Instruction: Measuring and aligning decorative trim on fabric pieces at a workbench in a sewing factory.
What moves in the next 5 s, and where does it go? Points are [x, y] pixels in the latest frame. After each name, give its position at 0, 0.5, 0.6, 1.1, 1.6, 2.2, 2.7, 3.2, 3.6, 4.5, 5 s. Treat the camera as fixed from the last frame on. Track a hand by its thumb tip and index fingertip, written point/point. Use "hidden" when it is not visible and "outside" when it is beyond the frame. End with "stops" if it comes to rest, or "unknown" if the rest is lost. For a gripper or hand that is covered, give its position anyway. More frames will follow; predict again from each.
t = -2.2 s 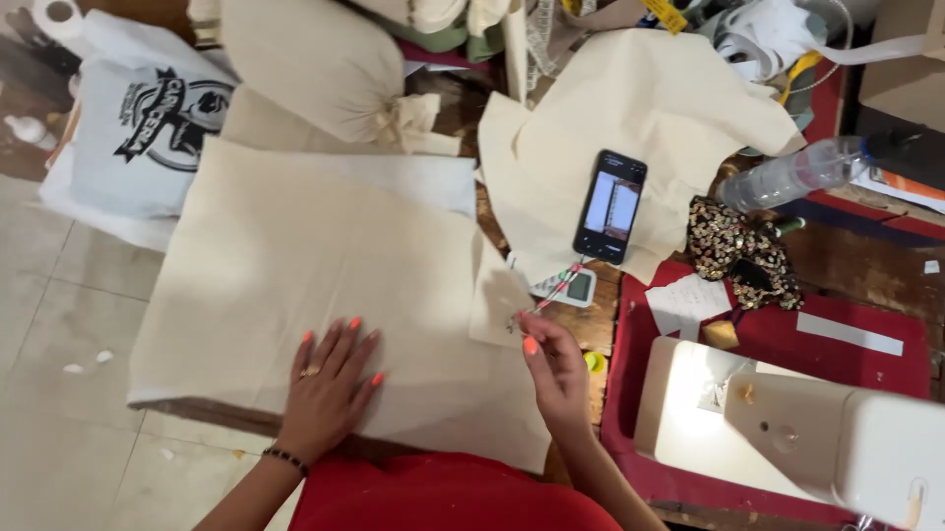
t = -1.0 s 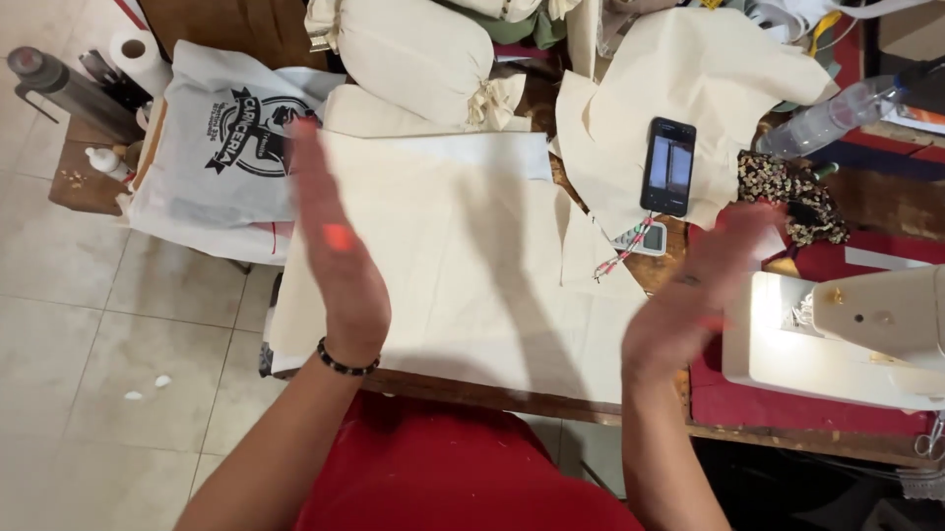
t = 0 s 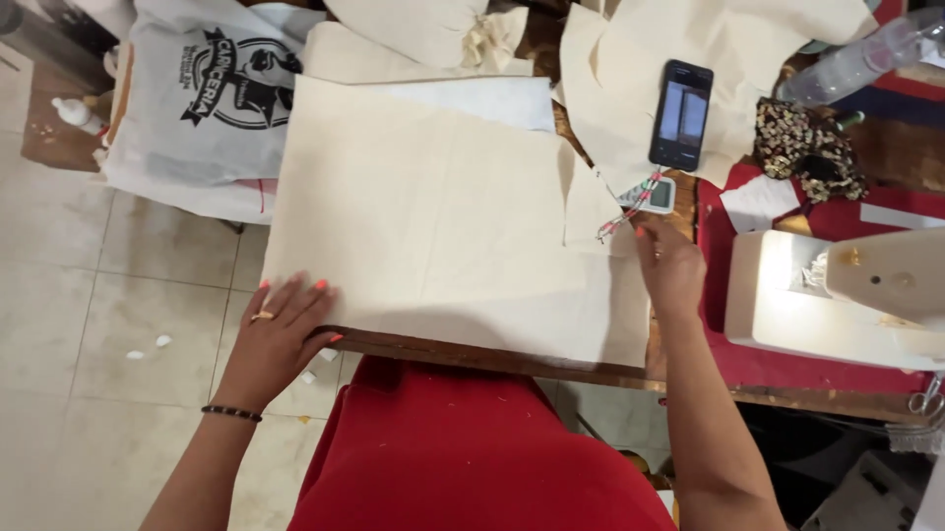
rectangular cream fabric panel: [450, 229] [462, 232] [464, 231] [464, 219] [452, 262] [478, 260] [472, 255] [476, 172] [467, 249] [465, 263] [459, 259]
left hand: [338, 334]/[337, 294] [316, 312]/[327, 299] [316, 308]/[329, 295] [336, 282]/[335, 271] [165, 333]/[173, 308] [272, 134]/[269, 128] [301, 152]/[296, 145] [152, 201]/[155, 188] [273, 311]/[266, 282] [540, 271]/[561, 246] [585, 260]/[589, 221]
right hand: [638, 233]/[642, 228] [669, 230]/[681, 215] [679, 238]/[695, 221] [580, 352]/[579, 318] [813, 350]/[812, 348] [743, 201]/[760, 195] [694, 199]/[703, 189] [848, 317]/[849, 304] [664, 368]/[657, 369] [645, 221]/[684, 210] [638, 208]/[649, 167]

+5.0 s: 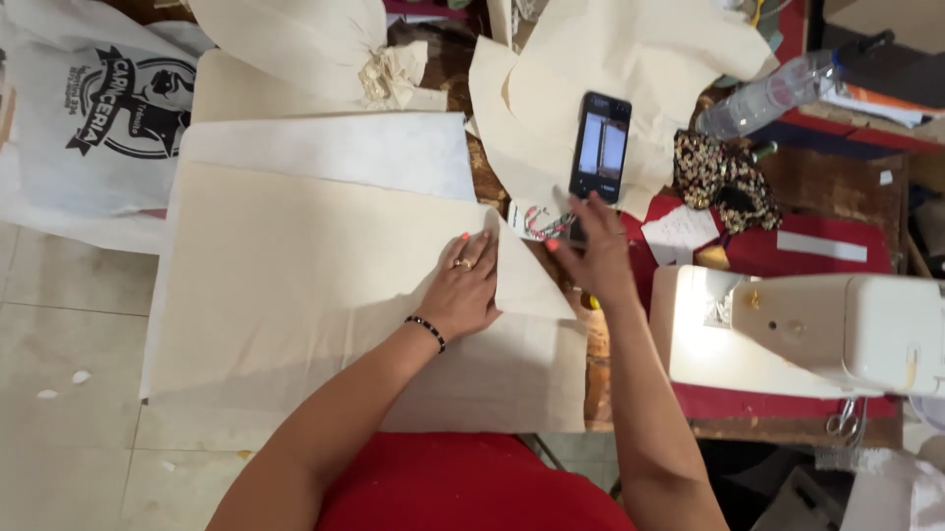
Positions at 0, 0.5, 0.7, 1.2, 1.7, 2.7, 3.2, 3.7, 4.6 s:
white tote bag with black Carniceria logo: [115, 115] [115, 115] [115, 115] [115, 115] [115, 115] [144, 116] outside outside outside
white and pink Saida plastic bag: [81, 229] [81, 229] [81, 229] [81, 229] [81, 229] [81, 229] [81, 229] [81, 229] [207, 157]
black smartphone: [601, 148] [605, 130] [599, 126] [497, 165] hidden hidden hidden hidden hidden
crumpled cream fabric scrap: [613, 77] [609, 58] [606, 51] [510, 95] [510, 95] hidden hidden hidden hidden
left hand: [504, 299]/[509, 257] [527, 303]/[535, 257] [514, 324]/[521, 275] [171, 480]/[149, 434] outside [49, 39]/[33, 51] outside outside outside
right hand: [553, 247]/[561, 207] [570, 214]/[577, 174] [587, 210]/[580, 170] [392, 319]/[416, 268] [256, 348]/[310, 300] [256, 152]/[294, 209] outside outside [12, 129]/[59, 131]

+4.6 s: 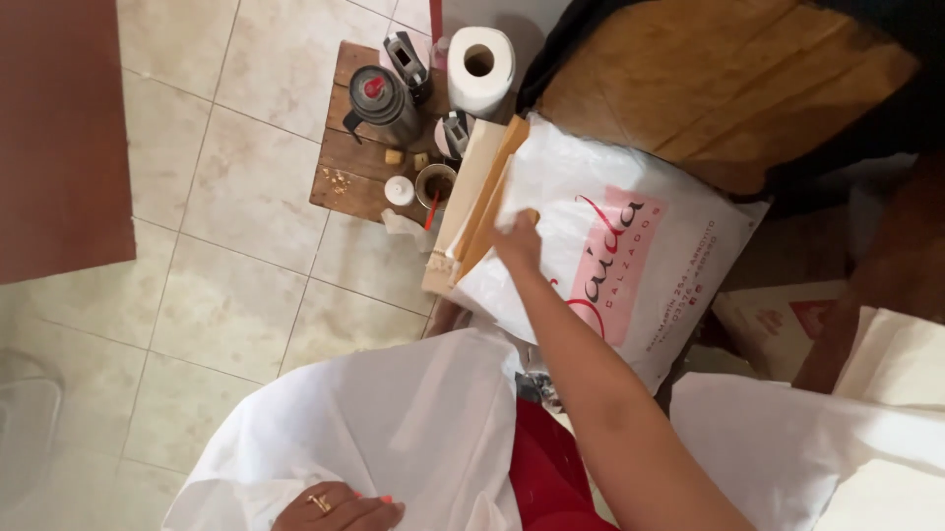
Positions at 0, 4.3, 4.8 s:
white tote bag with black Carniceria logo: [369, 435] [610, 228] [625, 242]
white and pink Saida plastic bag: [613, 251] [651, 373] [651, 373]
left hand: [381, 507]/[395, 508] [579, 186]/[577, 131] unknown

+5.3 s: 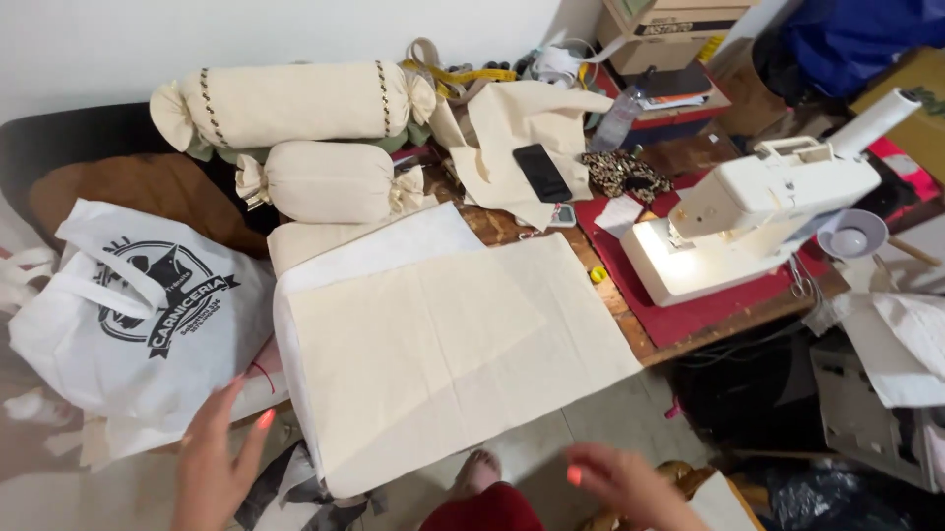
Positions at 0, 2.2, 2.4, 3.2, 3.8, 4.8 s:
yellow and white measuring tape: [450, 74] [450, 74] [441, 76] [552, 151] stops
clear plastic bag: hidden [397, 69] [397, 69] [381, 81] outside [441, 311]
bundle of black and gold trim: hidden hidden hidden hidden outside [444, 325]
right hand: [571, 474]/[566, 455] [454, 122]/[433, 80] [461, 103]/[451, 93] [407, 88]/[409, 85] outside [468, 340]/[465, 300]

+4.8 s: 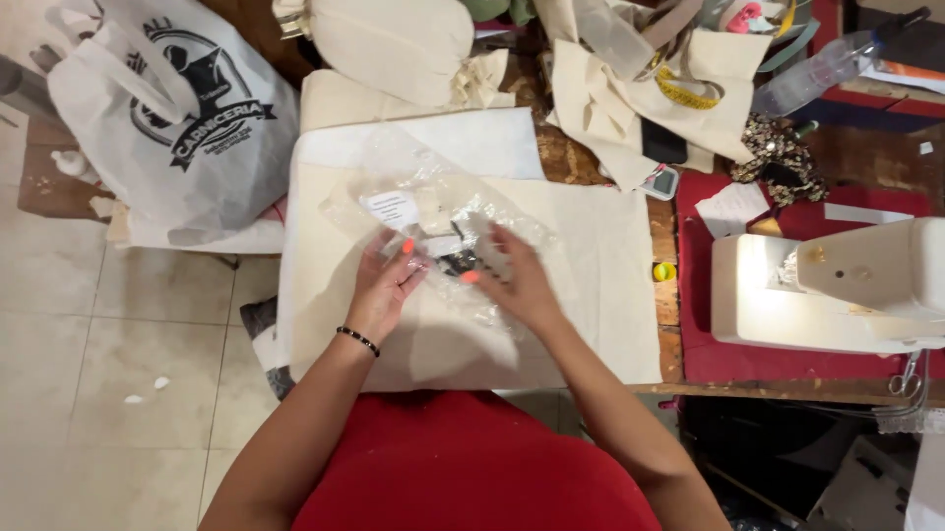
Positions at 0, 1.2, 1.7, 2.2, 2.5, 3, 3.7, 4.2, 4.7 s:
clear plastic bag: [450, 243] hidden hidden [416, 175] [583, 65] outside outside [709, 28] [568, 257]
bundle of black and gold trim: [455, 254] hidden hidden [394, 224] [573, 131] [665, 13] [629, 48] [581, 70] [454, 251]
small clear plastic box: [613, 32] outside outside outside outside outside outside outside hidden
right hand: [472, 282]/[487, 238] [600, 46]/outside outside [590, 74]/[556, 16] [634, 68]/[620, 47] outside [839, 13]/[807, 18] [809, 98]/[832, 105] [694, 260]/[698, 252]

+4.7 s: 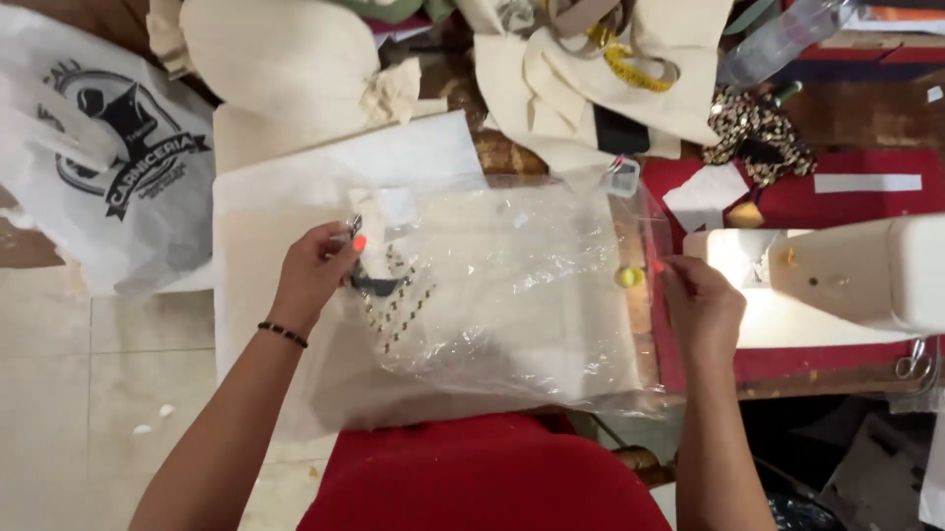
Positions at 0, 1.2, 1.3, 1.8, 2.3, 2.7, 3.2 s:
clear plastic bag: [509, 288] [492, 291] [491, 297] [136, 288] [238, 223] [212, 258] [272, 328]
bundle of black and gold trim: [387, 292] [417, 322] [413, 328] [446, 319] [410, 337] stops
left hand: [359, 244]/[347, 230] [346, 230]/[359, 221] [346, 229]/[361, 220] [107, 243]/[102, 218] [158, 224]/[96, 229] [22, 465]/outside [62, 376]/outside
right hand: [661, 265]/[665, 257] [429, 336]/[422, 295] [418, 354]/[409, 307] [455, 334]/[446, 309] [440, 251]/[477, 163] [515, 161]/[511, 152] [503, 277]/[494, 192]

